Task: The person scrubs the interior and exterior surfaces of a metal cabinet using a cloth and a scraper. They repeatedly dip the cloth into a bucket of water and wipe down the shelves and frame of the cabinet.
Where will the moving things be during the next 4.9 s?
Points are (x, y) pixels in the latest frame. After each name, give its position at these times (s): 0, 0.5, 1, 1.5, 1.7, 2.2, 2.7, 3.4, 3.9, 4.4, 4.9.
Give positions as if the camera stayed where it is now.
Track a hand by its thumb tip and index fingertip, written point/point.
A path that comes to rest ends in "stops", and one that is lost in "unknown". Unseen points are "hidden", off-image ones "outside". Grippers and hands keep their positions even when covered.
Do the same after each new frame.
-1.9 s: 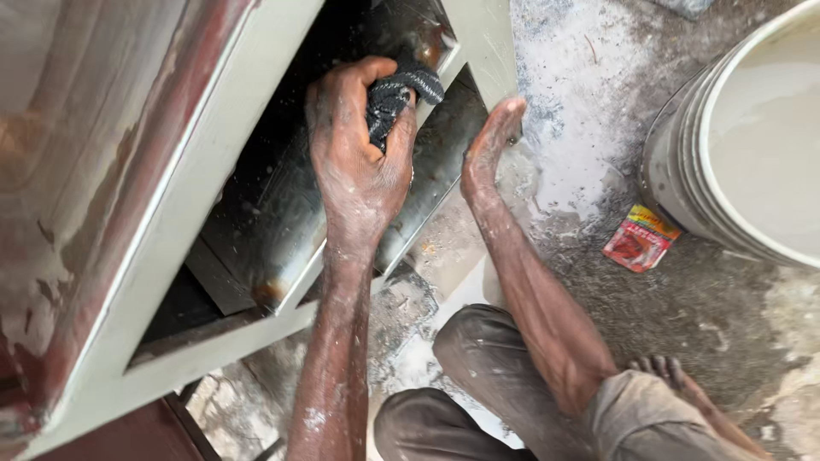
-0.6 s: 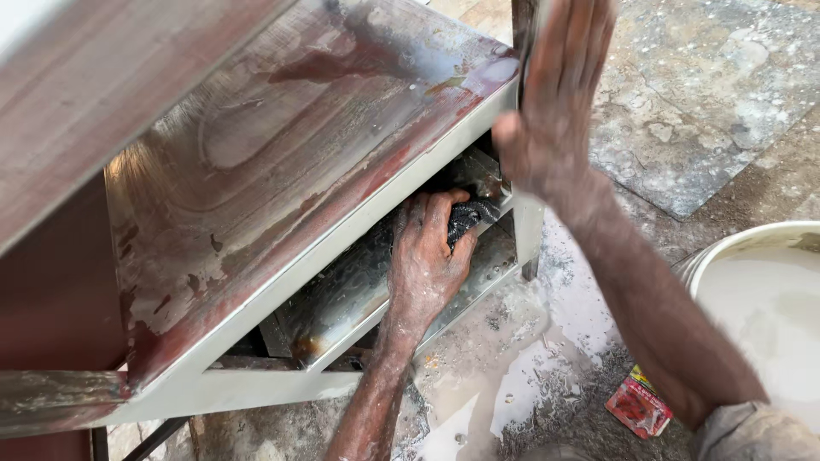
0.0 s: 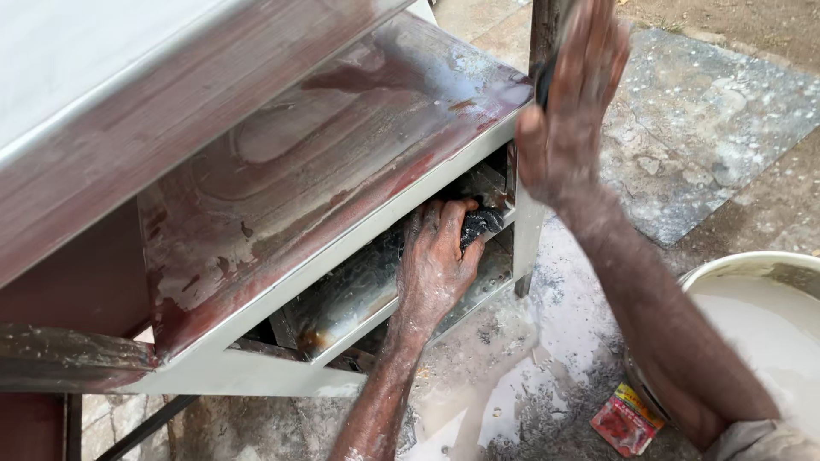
dark striped cloth: (478, 225) (485, 223) (478, 216) (671, 299) (736, 327) (677, 216) (463, 26) (479, 106) (500, 224) (498, 260) (460, 288)
black sandpaper sheet: (548, 79) (549, 126) (627, 229) (733, 334) (788, 309) outside (801, 319) (812, 338) outside (818, 351) (764, 347)
left hand: (479, 240)/(469, 204) (484, 238)/(471, 201) (478, 229)/(468, 198) (685, 307)/(669, 290) (721, 339)/(717, 327) (684, 228)/(693, 213) (526, 52)/(547, 36) (513, 140)/(529, 113) (511, 242)/(527, 221) (501, 269)/(520, 256) (469, 316)/(472, 313)
right hand: (522, 154)/(573, 73) (537, 135)/(587, 55) (659, 257)/(651, 217) (743, 343)/(734, 331) (811, 327)/(817, 308) outside outside outside outside outside (786, 366)/(782, 345)

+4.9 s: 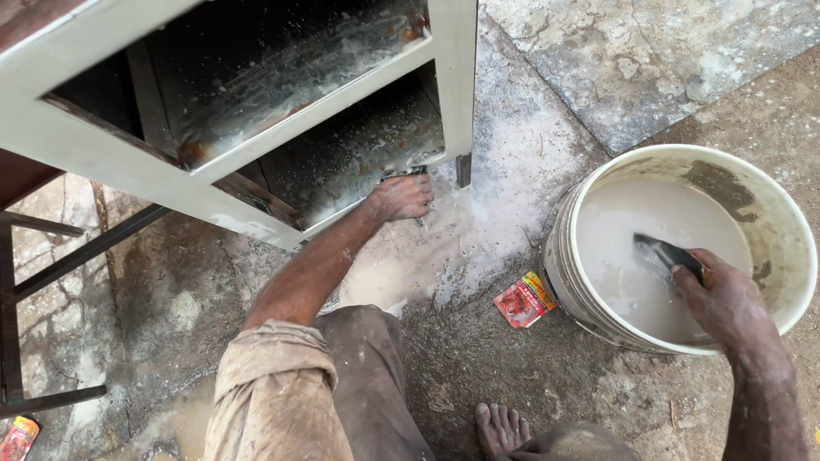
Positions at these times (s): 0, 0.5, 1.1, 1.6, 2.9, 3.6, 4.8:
dark striped cloth: (410, 175) (380, 228) (376, 247) (370, 199) (376, 196) (379, 193) (369, 206)
black sandpaper sheet: (669, 257) (671, 244) (548, 121) outside outside outside (480, 145)
left hand: (414, 204)/(418, 202) (379, 205)/(382, 195) (387, 224)/(388, 216) (378, 191)/(370, 182) (384, 188)/(376, 179) (385, 186)/(376, 177) (377, 195)/(370, 188)
right hand: (680, 274)/(685, 258) (678, 258)/(690, 243) (546, 122)/(577, 69) outside outside outside (475, 134)/(507, 132)

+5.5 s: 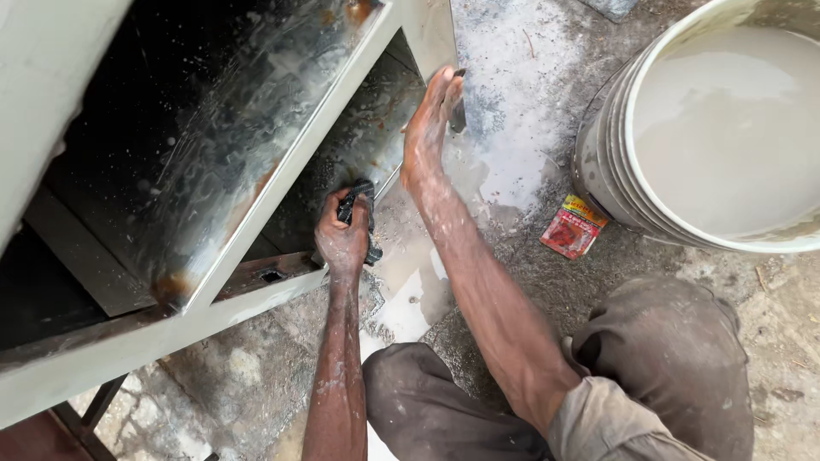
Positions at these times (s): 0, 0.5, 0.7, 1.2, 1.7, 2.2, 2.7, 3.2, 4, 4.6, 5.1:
dark striped cloth: (357, 211) (354, 215) (355, 215) (356, 214) (353, 217) (357, 214) (359, 208) (367, 199) (369, 193) (366, 199) (362, 205)
black sandpaper sheet: (454, 79) (449, 107) (456, 104) (450, 102) (451, 103) (452, 104) (454, 105) (440, 40) outside outside (460, 38)
right hand: (459, 81)/(468, 81) (460, 100)/(463, 101) (457, 103)/(459, 105) (436, 121)/(460, 106) (416, 104)/(451, 74) (452, 105)/(462, 100) (440, 100)/(468, 77) (404, 89)/outside outside (396, 6)/outside (453, 83)/(477, 58)

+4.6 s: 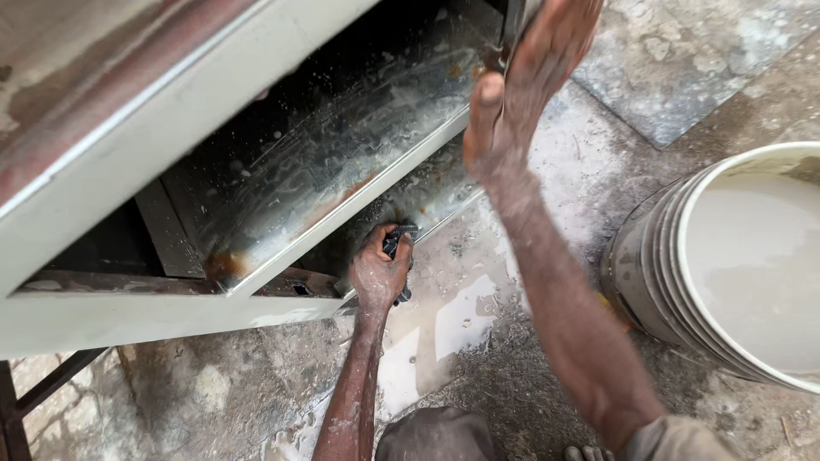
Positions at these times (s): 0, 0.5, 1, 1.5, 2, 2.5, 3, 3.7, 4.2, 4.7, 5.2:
dark striped cloth: (398, 246) (393, 251) (390, 251) (388, 251) (395, 243) (397, 245) (401, 239) (404, 237) (408, 235) stops
black sandpaper sheet: (515, 28) (522, 129) (516, 132) (509, 136) (502, 215) (552, 31) (528, 40) outside outside outside (676, 7)
left hand: (407, 235)/(395, 229) (402, 242)/(389, 233) (398, 240)/(384, 233) (397, 240)/(383, 233) (403, 234)/(389, 227) (404, 235)/(391, 227) (408, 234)/(394, 226) (413, 230)/(399, 221) (415, 227)/(402, 218) (416, 228)/(403, 219) (414, 221)/(401, 213)
right hand: (492, 87)/(556, 11) (511, 163)/(531, 150) (507, 173)/(503, 181) (501, 168)/(521, 158) (520, 197)/(523, 190) (475, 123)/(536, 60) (482, 91)/outside outside outside outside outside

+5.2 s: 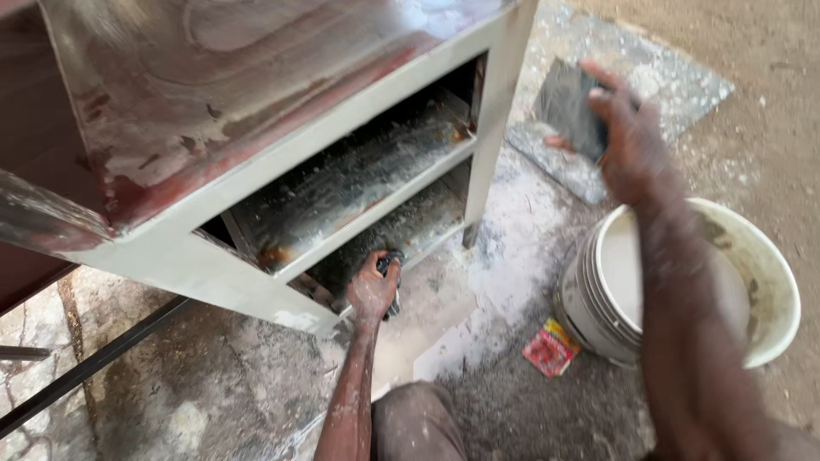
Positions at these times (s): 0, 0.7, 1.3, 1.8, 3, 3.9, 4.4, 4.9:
dark striped cloth: (388, 269) (564, 282) (609, 273) outside (438, 215) (414, 304) (400, 358) (402, 274)
black sandpaper sheet: (573, 109) (651, 275) (698, 269) (684, 271) (692, 287) (627, 286) (655, 251) (518, 258)
left hand: (396, 261)/(385, 254) (588, 281)/(572, 253) (640, 263)/(632, 249) (482, 4)/outside (449, 229)/(463, 219) (405, 311)/(414, 303) (397, 333)/(396, 327) (412, 274)/(408, 263)
right hand: (594, 106)/(579, 96) (665, 283)/(658, 272) (716, 279)/(718, 265) (701, 279)/(705, 266) (709, 290)/(705, 273) (645, 298)/(642, 289) (652, 267)/(629, 248) (515, 260)/(518, 244)

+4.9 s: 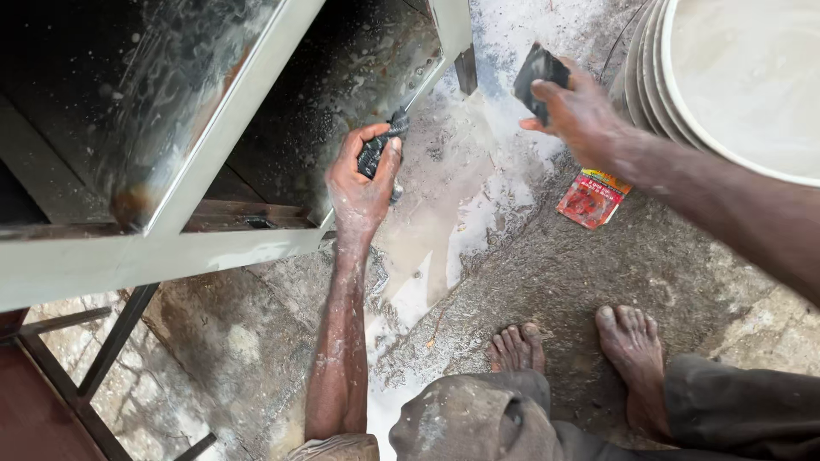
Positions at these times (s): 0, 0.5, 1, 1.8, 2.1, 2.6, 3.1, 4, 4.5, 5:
dark striped cloth: (382, 150) (390, 122) (395, 123) stops
black sandpaper sheet: (539, 82) (467, 76) (467, 83) (468, 85) (466, 86) (459, 87) (485, 124) (502, 69) (481, 80) (506, 98)
left hand: (395, 146)/(386, 133) (389, 134)/(385, 112) stops
right hand: (534, 86)/(538, 60) (446, 85)/(470, 63) (445, 78)/(467, 59) (453, 81)/(467, 77) (430, 92)/(455, 70) (435, 78)/(448, 61) (481, 122)/(490, 111) (474, 88)/(492, 78) (471, 87)/(487, 73) (507, 98)/(512, 81)

